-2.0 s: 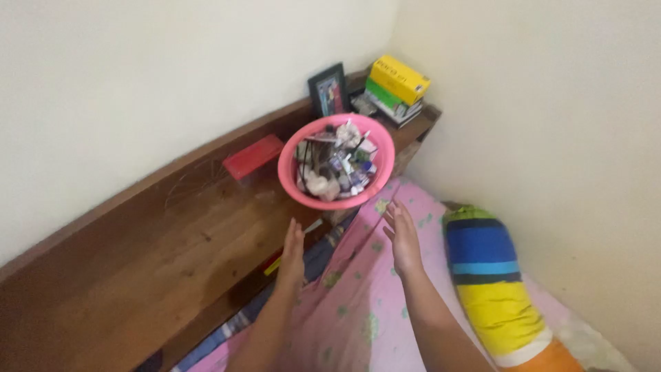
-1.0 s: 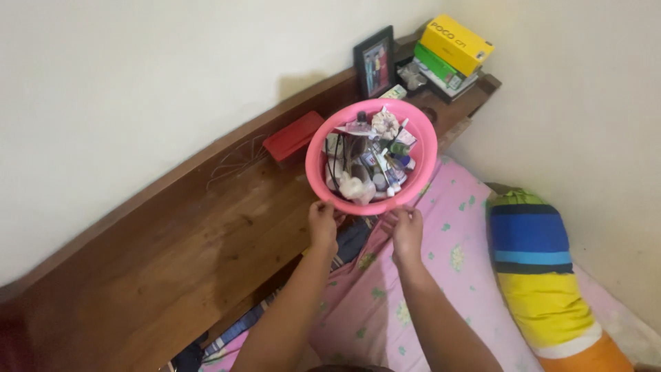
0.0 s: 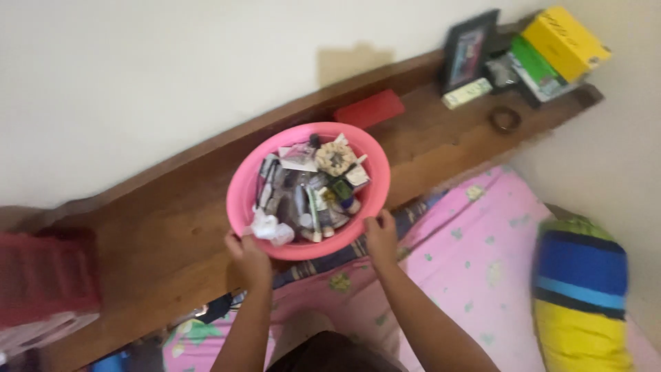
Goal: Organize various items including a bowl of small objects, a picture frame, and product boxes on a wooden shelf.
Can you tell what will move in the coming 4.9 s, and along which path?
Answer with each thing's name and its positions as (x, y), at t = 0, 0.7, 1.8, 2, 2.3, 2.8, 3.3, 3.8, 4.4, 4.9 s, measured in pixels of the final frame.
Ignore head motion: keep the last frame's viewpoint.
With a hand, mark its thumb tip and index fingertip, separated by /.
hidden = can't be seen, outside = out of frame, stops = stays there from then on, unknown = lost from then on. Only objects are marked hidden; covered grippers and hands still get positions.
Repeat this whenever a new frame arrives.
pink bowl of small items: (309, 190) (326, 179) (333, 168) stops
brown bangle: (504, 120) (504, 120) (504, 120) (504, 120) (518, 126) (516, 118) (410, 110) (340, 174) stops
clear container with red lid: (369, 111) (369, 111) (369, 111) (369, 111) (369, 111) (369, 111) (369, 111) (369, 111) (369, 111) (407, 85)
left hand: (245, 232)/(240, 229) (300, 169)/(278, 150) (470, 123)/(466, 113) (482, 120)/(477, 111) (484, 111)/(476, 103) (491, 109)/(482, 101) (422, 123)/(403, 112) (335, 172)/(323, 159) (365, 143)/(354, 130) (352, 132)/(341, 121)
right hand: (369, 218)/(369, 217) (400, 163)/(402, 152) (488, 136)/(490, 128) (517, 139)/(519, 136) (535, 123)/(548, 113) (529, 117)/(535, 111) (430, 115)/(430, 108) (366, 175)/(356, 165) (407, 108)/(409, 110) (442, 74)/(444, 79)

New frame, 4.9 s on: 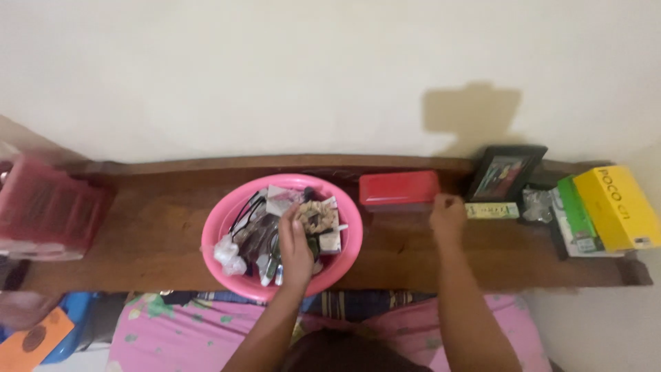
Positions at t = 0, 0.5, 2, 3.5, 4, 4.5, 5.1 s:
clear container with red lid: (399, 190) (306, 206) (293, 268) (292, 262) stops
small pale yellow box: (492, 211) (492, 211) (492, 211) (490, 222) (493, 223) (454, 233) (361, 214)
left hand: (296, 221)/(297, 206) (220, 225)/(233, 203) (235, 246)/(232, 240) (442, 236)/(439, 231) (434, 223)/(434, 221) (422, 224)/(421, 221) (321, 205)/(335, 194)
right hand: (440, 194)/(442, 198) (360, 186)/(355, 190) (324, 254)/(328, 239) (488, 234)/(483, 218) (486, 224)/(484, 213) (462, 245)/(466, 233) (349, 219)/(364, 211)

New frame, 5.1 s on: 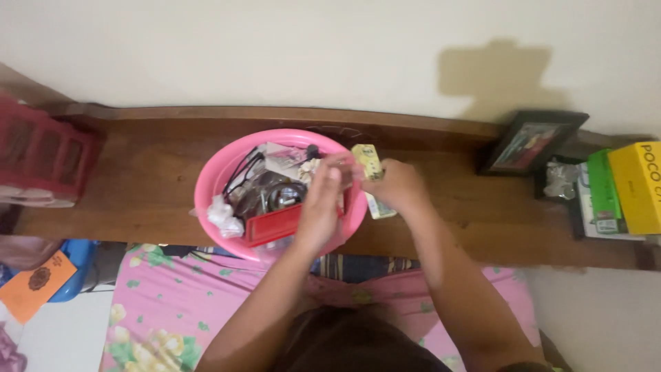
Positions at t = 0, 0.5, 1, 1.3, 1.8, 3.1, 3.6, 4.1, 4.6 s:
small pale yellow box: (373, 181) (351, 183) stops
black picture frame: (532, 143) (532, 143) (532, 143) (536, 147) (530, 164) (278, 171) (270, 175) (290, 174) (290, 174)
left hand: (333, 169)/(349, 157) (387, 180)/(396, 169) (506, 164)/(497, 147) (504, 159)/(498, 149) (496, 168)/(490, 164) (217, 182)/(217, 173) (212, 176)/(200, 163) (346, 154)/(343, 130) (554, 196)/(548, 182)
right hand: (360, 186)/(377, 178) (404, 178)/(417, 167) (533, 215)/(538, 209) (545, 221)/(549, 216) (542, 207)/(553, 200) (301, 130)/(296, 129) (301, 139)/(293, 124) (441, 166)/(461, 145) (579, 223)/(609, 224)

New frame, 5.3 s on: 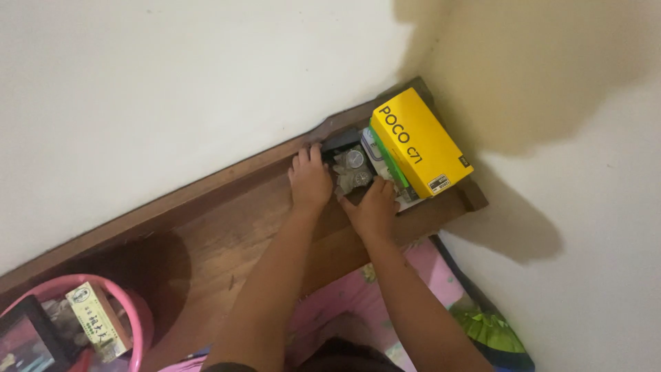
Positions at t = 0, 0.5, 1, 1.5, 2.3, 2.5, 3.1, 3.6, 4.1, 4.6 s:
black box with watches: (353, 170) (358, 171) (340, 194) (226, 226) (50, 311) (46, 314) (25, 331) (25, 331) hidden hidden
black watch box lid: (329, 157) (341, 152) (303, 170) (160, 232) (25, 340) (26, 344) outside outside hidden hidden
stack of phone boxes and books: (417, 146) (417, 146) (417, 146) (417, 146) (417, 146) (417, 146) (417, 146) (417, 146) (417, 146) (428, 126)
left hand: (326, 166)/(315, 144) (339, 162)/(332, 144) (286, 191)/(280, 179) (128, 278)/(114, 270) outside outside outside (292, 229)/(294, 218) (378, 192)/(382, 194) (389, 181)/(391, 186)
right hand: (341, 199)/(378, 176) (346, 191)/(386, 172) (329, 219)/(362, 194) (205, 263)/(227, 232) (41, 347)/(51, 296) (43, 350)/(61, 293) (41, 342)/(70, 268) (366, 206)/(401, 193) (457, 184)/(466, 171) (464, 171)/(471, 158)

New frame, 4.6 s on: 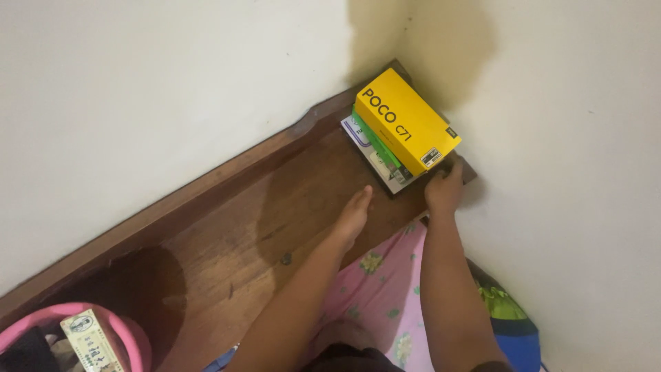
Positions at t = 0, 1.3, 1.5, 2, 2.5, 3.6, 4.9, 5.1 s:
stack of phone boxes and books: (402, 126) (380, 134) (385, 133) (389, 136) (390, 139) (361, 150) (350, 173) (351, 179)
left hand: (368, 188)/(371, 192) (353, 176)/(357, 181) (351, 174)/(361, 180) (346, 180)/(355, 182) (348, 182)/(352, 184) (353, 175)/(345, 171) (324, 197)/(330, 197) (314, 192)/(312, 179)
right hand: (441, 170)/(447, 156) (425, 162)/(432, 146) (429, 156)/(436, 143) (434, 159)/(441, 150) (439, 160)/(448, 155) (443, 150)/(446, 146) (412, 184)/(409, 202) (414, 167)/(410, 164)

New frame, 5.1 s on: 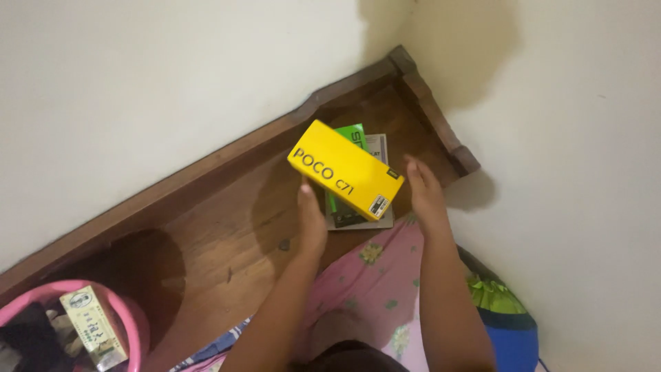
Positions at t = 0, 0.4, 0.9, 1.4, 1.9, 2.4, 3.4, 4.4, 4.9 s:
stack of phone boxes and books: (347, 173) (350, 174) (350, 174) (348, 194) (290, 219) outside outside outside outside
left hand: (306, 187)/(305, 173) (309, 158)/(308, 148) (311, 172)/(309, 179) (313, 186)/(326, 192) (255, 243)/(257, 237) outside outside outside outside
right hand: (409, 164)/(406, 160) (375, 181)/(382, 170) (383, 163)/(368, 170) (378, 193)/(366, 192) (315, 213)/(303, 210) outside outside outside outside

